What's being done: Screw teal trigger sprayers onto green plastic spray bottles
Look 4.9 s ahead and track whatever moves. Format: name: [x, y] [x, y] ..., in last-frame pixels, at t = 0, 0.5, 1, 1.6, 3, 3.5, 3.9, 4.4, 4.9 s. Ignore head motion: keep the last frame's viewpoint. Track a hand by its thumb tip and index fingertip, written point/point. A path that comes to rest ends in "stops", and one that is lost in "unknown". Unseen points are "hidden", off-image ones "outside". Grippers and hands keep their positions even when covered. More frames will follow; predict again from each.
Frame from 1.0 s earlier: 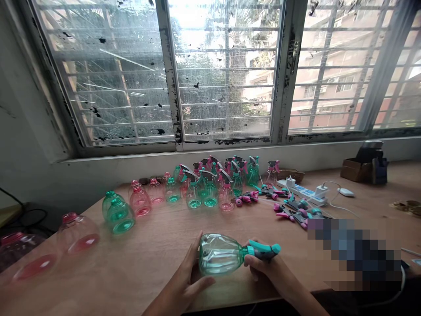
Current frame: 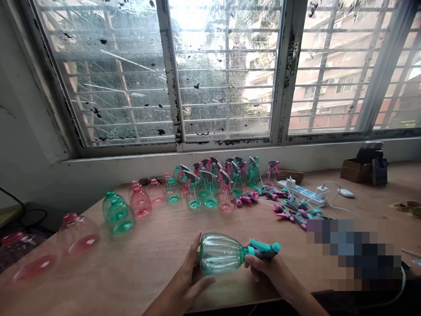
left hand: [210, 276]/[199, 232] [210, 275]/[202, 235] [208, 278]/[201, 236] [209, 275]/[203, 236] [211, 279]/[202, 235] [211, 279]/[200, 234] [211, 279]/[200, 234] [211, 280]/[203, 236] [212, 285]/[200, 235]

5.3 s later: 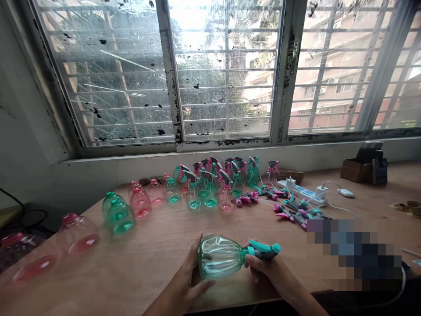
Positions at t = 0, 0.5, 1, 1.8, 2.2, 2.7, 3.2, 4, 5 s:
left hand: [211, 280]/[201, 234] [211, 280]/[201, 235] [211, 283]/[203, 235] [212, 282]/[201, 234] [213, 283]/[201, 234] [210, 277]/[202, 235] [212, 281]/[201, 232] [214, 291]/[202, 233] [211, 278]/[202, 234]

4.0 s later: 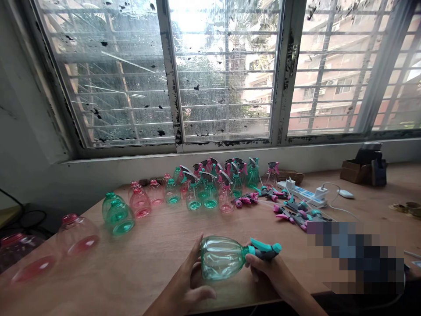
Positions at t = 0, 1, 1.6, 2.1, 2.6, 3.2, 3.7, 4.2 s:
left hand: [213, 292]/[201, 234] [211, 280]/[202, 235] [212, 284]/[204, 236] [211, 284]/[204, 238] [212, 285]/[200, 235] [216, 291]/[208, 238] [214, 294]/[202, 235] [213, 286]/[201, 234]

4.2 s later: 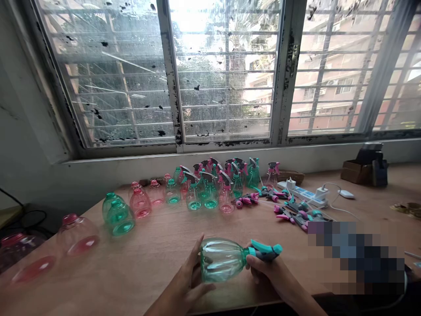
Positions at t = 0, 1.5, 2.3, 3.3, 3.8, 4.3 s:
left hand: [213, 287]/[201, 234] [213, 286]/[203, 236] [210, 278]/[202, 235] [213, 291]/[206, 238] [214, 291]/[206, 237] [212, 288]/[203, 236]

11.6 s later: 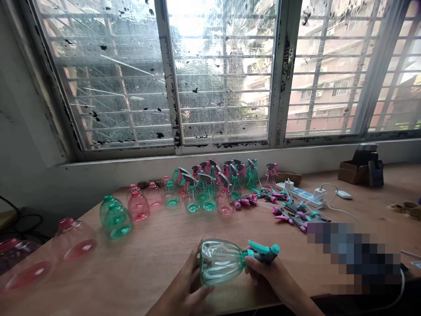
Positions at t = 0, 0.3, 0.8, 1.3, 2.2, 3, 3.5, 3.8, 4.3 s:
right hand: [246, 256]/[248, 268] [246, 256]/[249, 269] [246, 256]/[248, 269] [246, 255]/[248, 270] [248, 255]/[246, 260] [249, 251]/[247, 259] [246, 257]/[248, 269] [247, 256]/[247, 264] [246, 257]/[248, 269]

